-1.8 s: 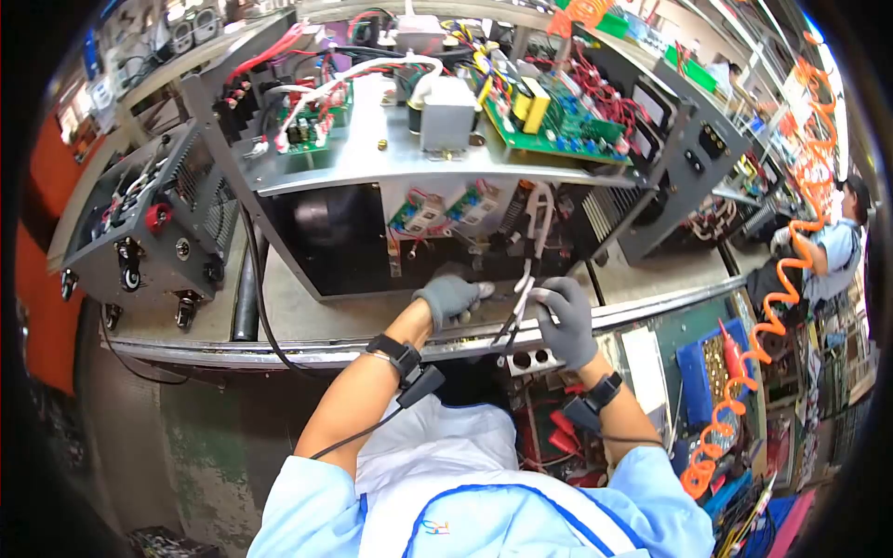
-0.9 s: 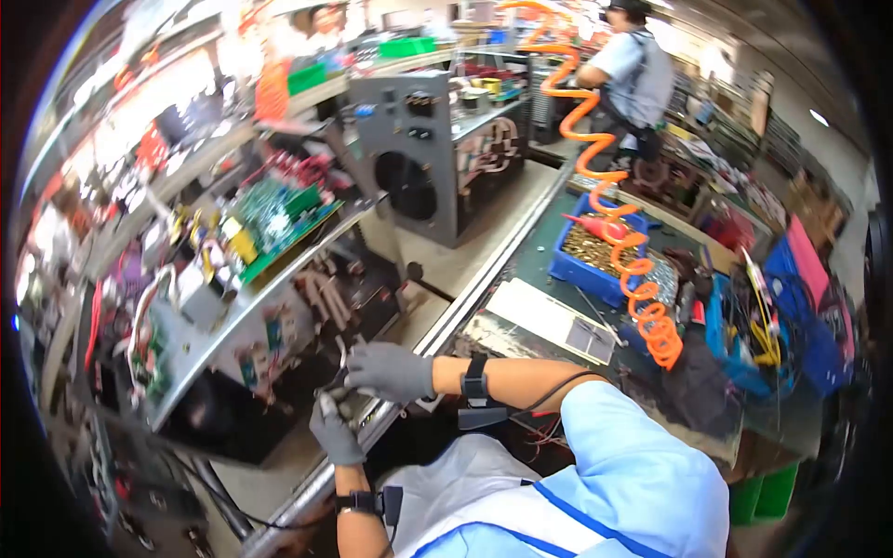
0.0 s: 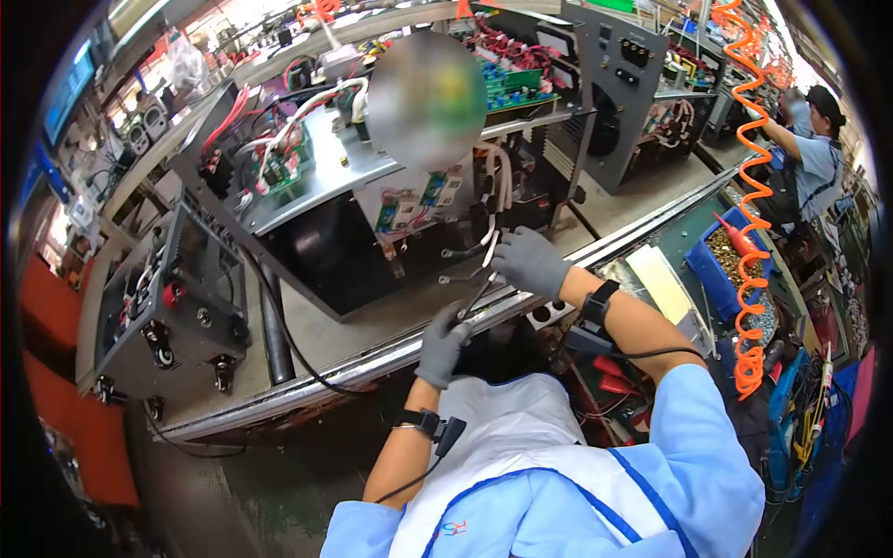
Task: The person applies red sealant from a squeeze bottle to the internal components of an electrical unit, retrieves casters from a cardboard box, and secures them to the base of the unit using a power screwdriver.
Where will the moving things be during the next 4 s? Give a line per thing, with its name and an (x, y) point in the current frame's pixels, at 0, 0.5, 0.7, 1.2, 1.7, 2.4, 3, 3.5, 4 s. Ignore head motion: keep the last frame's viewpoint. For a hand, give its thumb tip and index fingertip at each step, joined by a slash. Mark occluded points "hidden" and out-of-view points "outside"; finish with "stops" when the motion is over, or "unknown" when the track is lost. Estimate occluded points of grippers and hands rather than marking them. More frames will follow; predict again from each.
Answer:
pneumatic screwdriver: (771, 358) (771, 358) (771, 358) (771, 358) (771, 358) (768, 360) (766, 361) (770, 363) (767, 331)
orange coiled air hose: (754, 230) (754, 230) (754, 230) (754, 230) (754, 230) (754, 230) (754, 230) (754, 193) hidden
handful of brass screws: hidden hidden hidden hidden hidden hidden hidden (650, 281) (521, 354)
black cable with ring terminal: (477, 294) (460, 278) (466, 265) hidden hidden hidden hidden hidden hidden
left hand: (458, 317)/(464, 302) (431, 277)/(454, 277) (444, 270)/(455, 286) (421, 264)/(414, 261) (662, 286)/(667, 273) (737, 271)/(731, 264) (738, 230)/(732, 242) (659, 255)/(662, 265) (517, 325)/(533, 334)
right hand: (504, 274)/(504, 270) (482, 283)/(491, 271) (478, 283)/(488, 273) (568, 350)/(566, 321) (771, 358)/(783, 359) (764, 354)/(782, 356) (764, 354)/(782, 358) (771, 348)/(779, 353) (782, 341)/(757, 327)

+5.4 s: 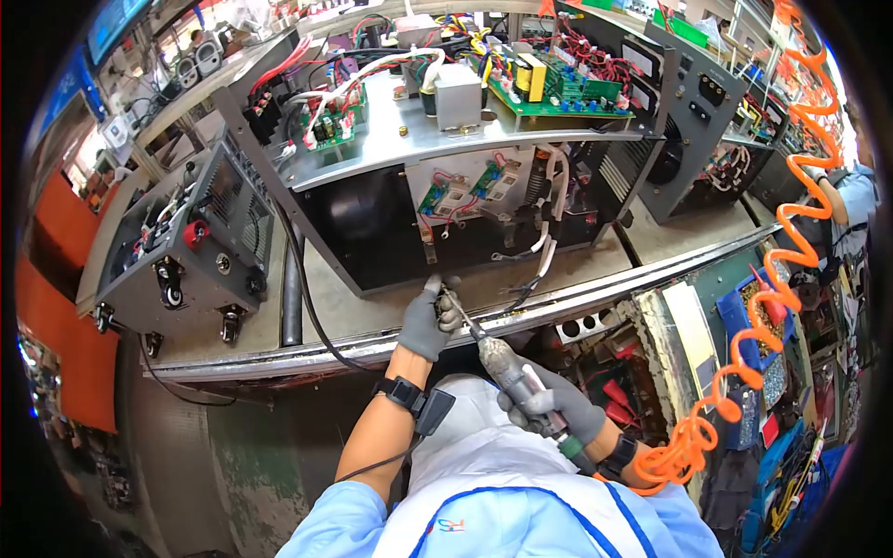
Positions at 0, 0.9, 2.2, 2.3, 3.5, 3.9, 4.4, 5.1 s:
pneumatic screwdriver: (516, 379) (535, 369) (526, 346) (526, 344) (508, 338) (509, 331) (511, 340) (509, 331)
orange coiled air hose: (774, 300) (779, 315) (770, 306) (770, 309) (730, 331) (736, 314) (757, 307) (758, 295)
handful of brass screws: (445, 299) (435, 264) hidden hidden hidden hidden hidden hidden
left hand: (435, 273)/(452, 285) (438, 232)/(442, 244) (449, 227)/(450, 235) (450, 228)/(451, 234) (487, 299)/(499, 300) (466, 275)/(469, 277) (467, 245)/(469, 246) (464, 240)/(463, 239)
right hand: (534, 407)/(503, 360) (543, 410)/(525, 342) (523, 381)/(523, 315) (521, 382)/(522, 315) (500, 365)/(507, 301) (503, 367)/(507, 302) (507, 374)/(509, 310) (510, 353)/(495, 309)

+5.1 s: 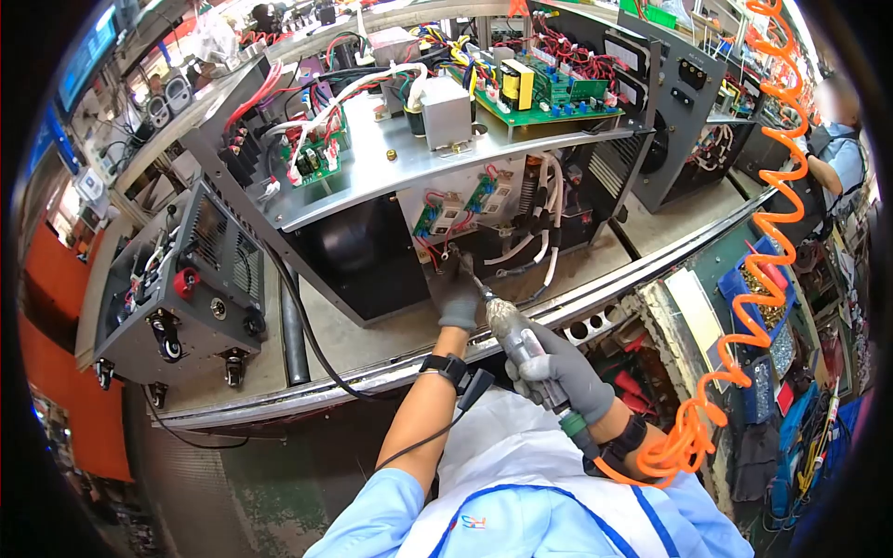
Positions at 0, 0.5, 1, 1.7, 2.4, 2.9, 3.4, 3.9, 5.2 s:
pneumatic screwdriver: (523, 347) (517, 345) (512, 354) (518, 349) (525, 348) (525, 350) (522, 355) (513, 356) (499, 333)
orange coiled air hose: (765, 279) (747, 264) (755, 285) (753, 303) (765, 309) (752, 300) (754, 306) (752, 312) (748, 270)
left hand: (462, 257)/(460, 256) (460, 254)/(451, 249) (464, 257)/(456, 257) (464, 252)/(455, 257) (463, 255)/(457, 249) (465, 260)/(460, 258) (460, 262)/(457, 257) (458, 260)/(455, 256) (428, 241)/(446, 243)
right hand: (529, 372)/(506, 326) (527, 353)/(504, 334) (514, 365)/(495, 343) (512, 368)/(507, 328) (520, 379)/(525, 314) (544, 355)/(512, 339) (537, 370)/(509, 338) (512, 384)/(512, 326) (494, 379)/(509, 304)

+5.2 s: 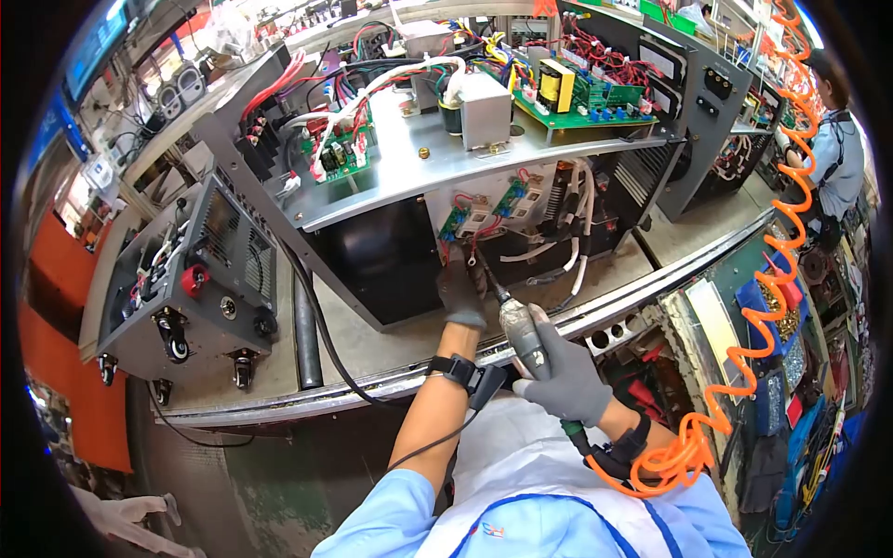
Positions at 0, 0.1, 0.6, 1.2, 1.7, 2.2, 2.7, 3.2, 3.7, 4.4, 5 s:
pneumatic screwdriver: (527, 343) (523, 346) (523, 345) (532, 347) (552, 393) (572, 411) (588, 413) (577, 413) (572, 407) (576, 404) (582, 392)
orange coiled air hose: (774, 286) (783, 297) (755, 284) (745, 281) (800, 308) (792, 312) (788, 311) (782, 319) (790, 328) (787, 331) (790, 319)
handful of brass screws: hidden hidden hidden hidden (462, 323) (468, 326) (467, 327) (480, 335) (478, 332) (474, 327) (465, 300)
left hand: (452, 244)/(471, 247) (451, 242)/(471, 245) (456, 238)/(474, 241) (454, 273)/(462, 267) (455, 290)/(463, 299) (450, 297)/(465, 297) (454, 305)/(471, 302) (466, 300)/(488, 306) (464, 303)/(477, 314) (466, 303)/(474, 315) (459, 266)/(472, 273)
right hand: (521, 390)/(537, 313) (520, 388)/(537, 310) (515, 380)/(529, 306) (526, 377)/(525, 310) (556, 426)/(544, 361) (591, 444)/(554, 388) (608, 444)/(568, 388) (592, 438)/(557, 387) (585, 438)/(556, 381) (591, 433)/(556, 377) (594, 427)/(564, 365)

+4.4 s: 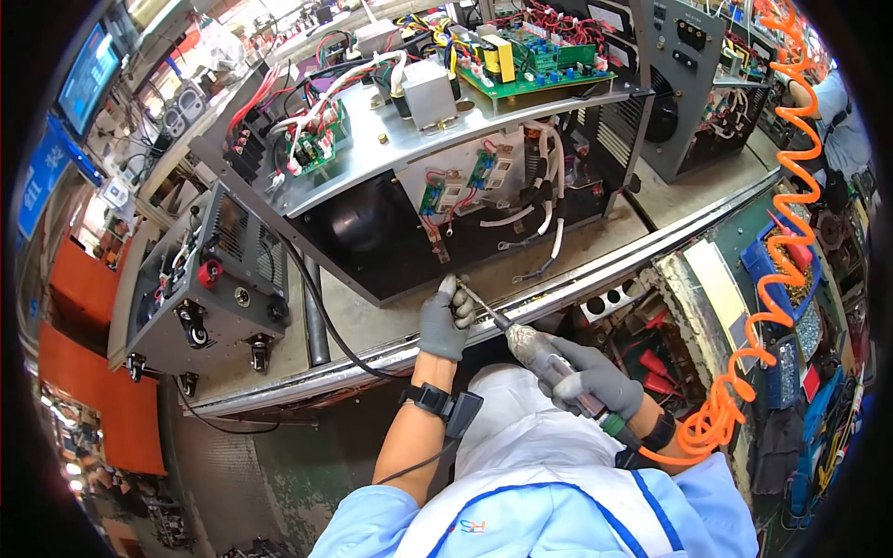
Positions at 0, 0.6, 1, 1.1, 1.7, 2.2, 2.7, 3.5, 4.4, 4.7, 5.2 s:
pneumatic screwdriver: (551, 365) (555, 353) (556, 353) (554, 351) (544, 341) (539, 338) (532, 328) (523, 324) (514, 321) stops
orange coiled air hose: (781, 286) (782, 271) (770, 254) (770, 255) (766, 267) (768, 272) (758, 279) (768, 268) (764, 234) (763, 228) (759, 239)
handful of brass screws: (458, 296) (447, 270) (449, 266) (450, 264) hidden hidden hidden hidden hidden hidden hidden
left hand: (448, 273)/(457, 284) (438, 239)/(453, 245) (443, 238)/(451, 240) (447, 237)/(452, 242) (450, 237)/(454, 242) (464, 268)/(468, 268) (512, 267)/(513, 278) (513, 237)/(513, 241) (478, 213)/(478, 215) (476, 209)/(473, 214) (483, 211)/(480, 220)
right hand: (564, 395)/(534, 340) (564, 388)/(540, 327) (563, 389)/(543, 324) (558, 385)/(541, 321) (543, 374)/(536, 311) (536, 371)/(532, 306) (529, 359)/(522, 299) (518, 357)/(515, 294) (510, 352)/(510, 291) (511, 354)/(511, 295) (512, 345)/(507, 295)

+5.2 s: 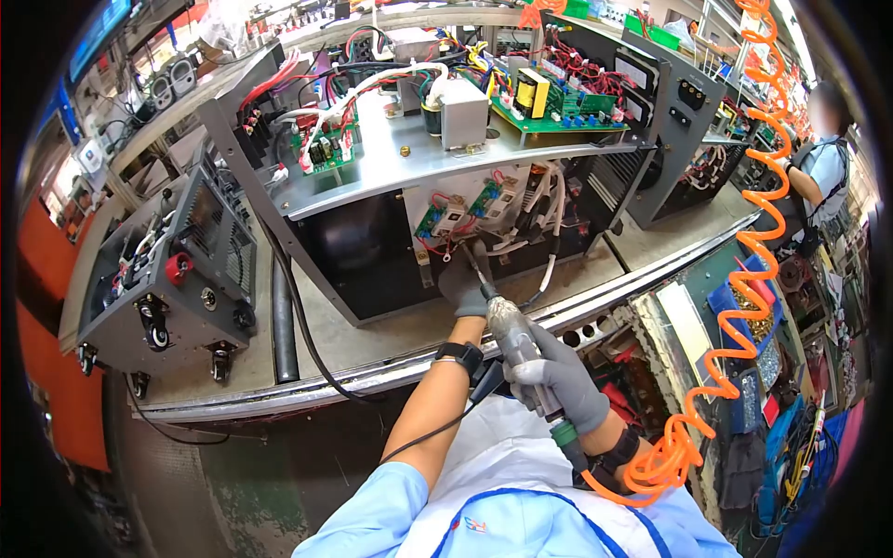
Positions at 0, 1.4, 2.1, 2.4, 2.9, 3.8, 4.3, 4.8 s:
pneumatic screwdriver: (522, 350) (505, 336) (506, 334) (505, 328) (511, 333) (570, 380) (567, 382) (557, 378)
orange coiled air hose: (746, 286) (741, 271) (743, 266) (734, 271) (741, 279) (759, 320) (765, 317) (751, 302)
left hand: (475, 239)/(468, 248) (475, 228)/(459, 232) (465, 229)/(465, 234) (462, 230)/(461, 229) (452, 271)/(455, 270) (466, 260)/(474, 271) (477, 268)/(482, 283) (476, 274)/(482, 283)
right hand: (522, 375)/(509, 325) (504, 365)/(502, 305) (506, 361)/(499, 307) (502, 353)/(496, 304) (512, 346)/(494, 303) (586, 409)/(551, 353) (576, 411)/(553, 351) (564, 408)/(548, 349)

